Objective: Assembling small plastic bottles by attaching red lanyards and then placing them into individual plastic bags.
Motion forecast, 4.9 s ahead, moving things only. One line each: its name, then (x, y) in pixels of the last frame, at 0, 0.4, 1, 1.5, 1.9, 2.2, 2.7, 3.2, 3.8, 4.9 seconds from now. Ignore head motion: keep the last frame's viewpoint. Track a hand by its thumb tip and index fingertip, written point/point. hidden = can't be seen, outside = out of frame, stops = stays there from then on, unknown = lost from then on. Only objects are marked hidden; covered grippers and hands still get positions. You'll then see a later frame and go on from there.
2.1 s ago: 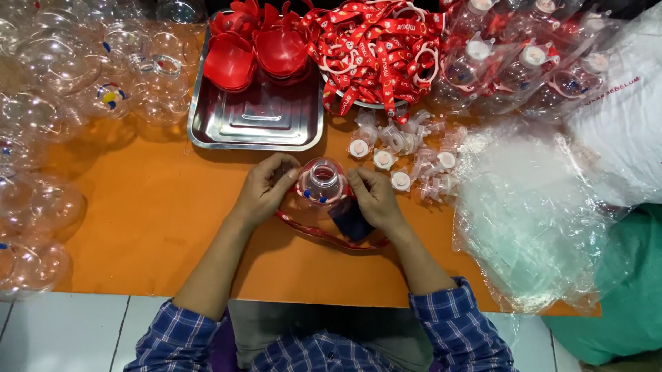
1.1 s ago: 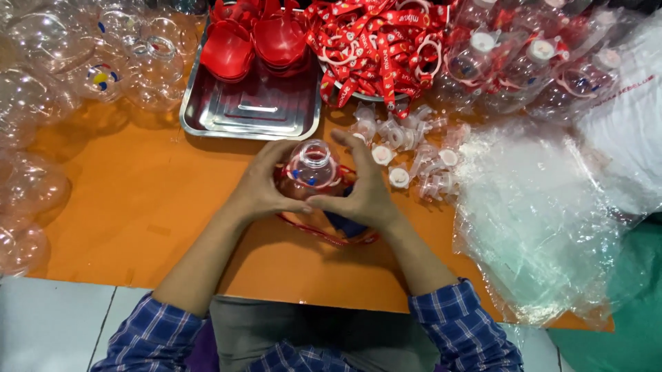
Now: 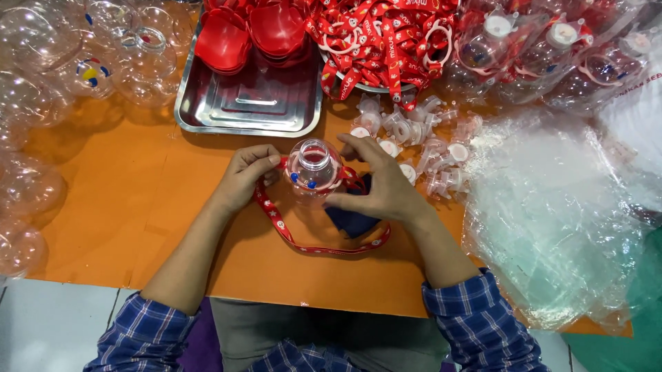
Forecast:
clear round bottle with blue eyes and red band: (312, 174) (314, 174) (316, 173) (321, 174) (322, 171) (322, 175) (315, 181) (311, 183) (326, 163) (331, 172)
red printed lanyard: (316, 249) (320, 250) (321, 237) (323, 226) (323, 209) (320, 223) (329, 232) (329, 235) (329, 224) (326, 225)
left hand: (280, 157)/(280, 169) (279, 160)/(279, 170) (271, 155)/(269, 166) (273, 165)/(275, 158) (269, 165)/(273, 159) (276, 173)/(273, 160) (331, 202)/(303, 145) (333, 204)/(291, 142) (343, 179)/(318, 125) (346, 192)/(325, 136)
right hand: (327, 206)/(339, 140) (347, 163)/(348, 180) (367, 150)/(382, 179) (368, 167)/(381, 185) (380, 157)/(392, 178) (367, 173)/(375, 186) (345, 184)/(347, 188) (359, 165)/(357, 173) (417, 136)/(429, 125) (418, 127)/(411, 125)

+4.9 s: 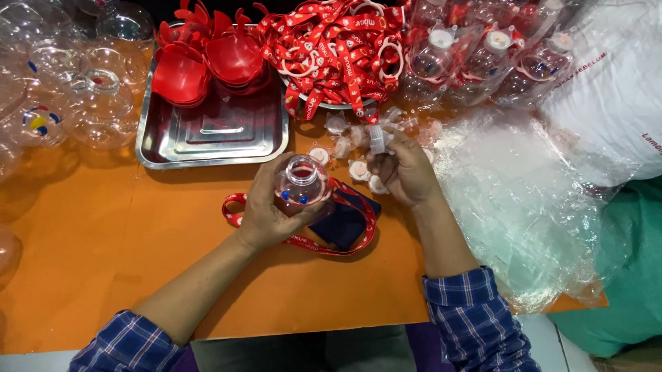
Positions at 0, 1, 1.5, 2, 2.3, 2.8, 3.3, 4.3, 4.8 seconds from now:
clear round bottle with blue eyes and red band: (302, 189) (318, 194) (316, 193) (318, 192) (314, 192) (310, 195) (309, 195) (315, 195) (317, 196)
red printed lanyard: (305, 243) (294, 251) stops
white cap in clear wrapper: (378, 139) (310, 179) (302, 184) (315, 154) (368, 138) (383, 124) (384, 119) hidden hidden
left hand: (320, 206)/(291, 155) (328, 221)/(300, 167) (324, 220)/(295, 164) (324, 221)/(299, 166) (327, 219)/(298, 165) (324, 214)/(299, 161) (322, 217)/(295, 162) stops
right hand: (380, 135)/(373, 134) (312, 163)/(303, 164) (331, 198)/(278, 167) (311, 175)/(294, 142) (358, 154)/(358, 125) (378, 143)/(379, 128) (380, 142)/(380, 135) (308, 171)/(301, 166) (309, 198)/(284, 164)

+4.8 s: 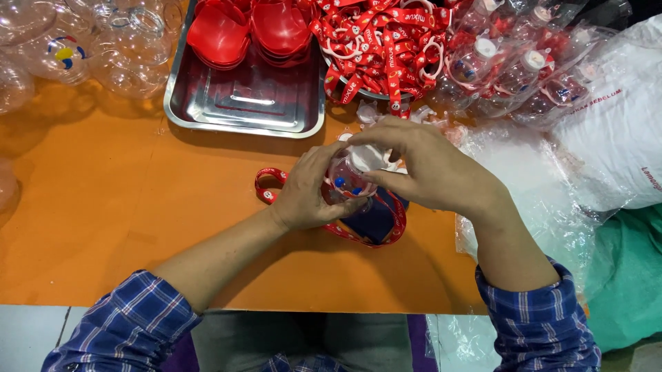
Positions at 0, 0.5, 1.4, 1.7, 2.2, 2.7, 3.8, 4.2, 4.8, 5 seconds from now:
clear round bottle with blue eyes and red band: (352, 179) (352, 178) (339, 179) stops
white cap in clear wrapper: (365, 158) (365, 158) (411, 119) (396, 135) (428, 133) (450, 129) (425, 140) (420, 136) (442, 139) (420, 147)
left hand: (365, 201)/(350, 144) (364, 198)/(349, 143) (351, 205)/(340, 134) (375, 218)/(371, 186) (427, 206)/(421, 160) (434, 189)/(420, 146) (414, 139)/(420, 148) (403, 133)/(408, 146) (417, 162)/(431, 141) (421, 177)/(433, 166)
right hand: (368, 176)/(347, 139) (363, 183)/(347, 125) (399, 131)/(404, 94) (383, 146)/(406, 120) (416, 140)/(435, 126) (437, 139)/(454, 125) (426, 145)/(427, 139) (424, 139)/(428, 144) (453, 129)/(457, 128) (453, 129)/(455, 129)

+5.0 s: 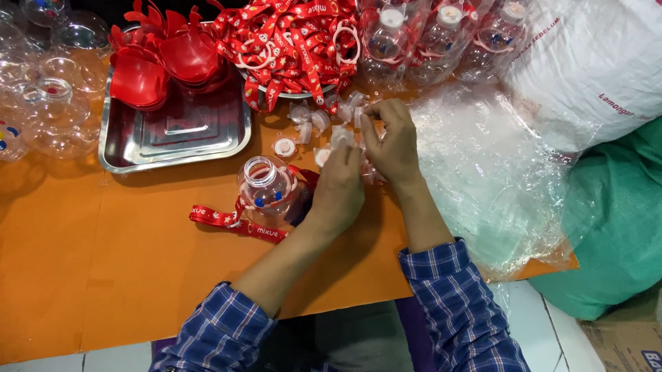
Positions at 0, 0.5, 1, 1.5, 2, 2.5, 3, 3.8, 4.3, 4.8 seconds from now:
clear round bottle with blue eyes and red band: (267, 191) (267, 191) (275, 189) (285, 182) stops
red printed lanyard: (255, 230) (255, 230) (269, 237) (264, 240) (256, 240) (262, 241) (259, 243) (260, 240) (257, 243) (264, 242)
white cap in clear wrapper: hidden hidden (313, 113) (253, 168) (242, 175) (255, 171) (244, 174) (246, 174) (239, 176) (248, 171)
left hand: (352, 168)/(360, 155) (321, 209)/(334, 197) (282, 182)/(236, 127) (286, 192)/(268, 157) (274, 187)/(261, 152) (270, 191)/(259, 171) (275, 185)/(259, 160) (272, 184)/(258, 158) (266, 191)/(258, 161) (272, 189)/(257, 169)
right hand: (362, 115)/(365, 114) (314, 132)/(316, 112) (323, 121)/(319, 99) (257, 167)/(256, 160) (264, 182)/(216, 159) (242, 190)/(247, 159) (238, 188)/(224, 157) (253, 179)/(220, 160) (264, 198)/(200, 139) (241, 198)/(214, 132)

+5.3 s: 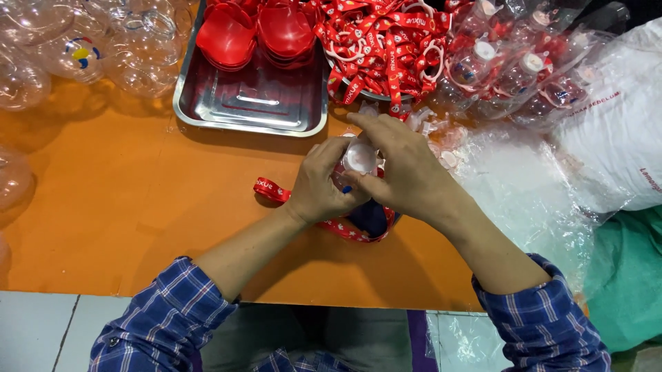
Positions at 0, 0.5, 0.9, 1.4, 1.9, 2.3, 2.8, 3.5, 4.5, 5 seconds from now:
clear round bottle with blue eyes and red band: (353, 177) (355, 176) (356, 173) (355, 173) (354, 174) (357, 176) (338, 179) (349, 158) (332, 153) (329, 153)
red printed lanyard: (338, 227) (338, 228) (337, 227) (337, 227) (336, 228) (335, 228) (361, 215) (320, 219) (311, 215) (309, 215)
white cap in clear wrapper: (359, 158) (361, 158) (360, 156) (359, 155) (356, 157) (352, 156) (317, 114) hidden (320, 188) (322, 190)
left hand: (367, 176)/(361, 147) (367, 177)/(362, 146) (374, 176)/(363, 141) (374, 177)/(363, 143) (377, 180)/(364, 146) (363, 203)/(358, 120) (345, 126)/(325, 120) (322, 152)/(326, 160) (304, 146)/(308, 166) (307, 119)/(324, 150)
right hand: (349, 175)/(348, 115) (355, 174)/(356, 114) (359, 181)/(366, 110) (355, 169)/(371, 117) (354, 171)/(378, 111) (357, 204)/(381, 131) (349, 236)/(367, 141) (359, 187)/(361, 157) (358, 178)/(354, 166) (373, 173)/(371, 159)

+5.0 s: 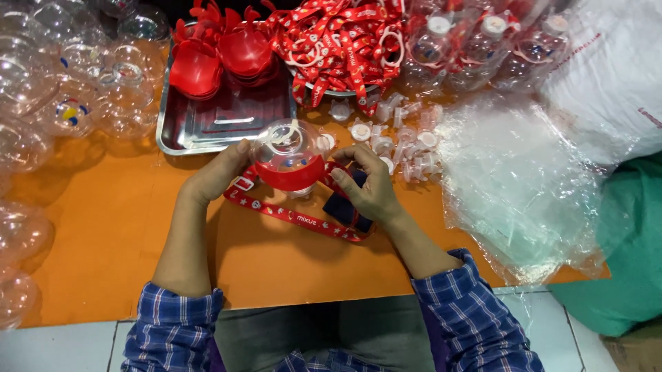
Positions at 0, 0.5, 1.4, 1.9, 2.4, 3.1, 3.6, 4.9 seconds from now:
red printed lanyard: (298, 218) (274, 209) stops
clear plastic bag: hidden (550, 190) (543, 197) (623, 226) (508, 296) (362, 285) (365, 249) (361, 213)
left hand: (254, 131)/(290, 156) (189, 131)/(213, 138) (409, 240)/(395, 251) (424, 238)/(421, 232) (366, 225)/(368, 219) (264, 239)/(270, 245) (250, 243)/(253, 252) (280, 180)/(285, 185)
right hand: (332, 168)/(333, 155) (366, 167)/(367, 158) (565, 216)/(602, 200) (621, 240)/(651, 225) (575, 323)/(599, 345) (449, 290)/(370, 283) (334, 257)/(309, 249) (355, 177)/(356, 191)

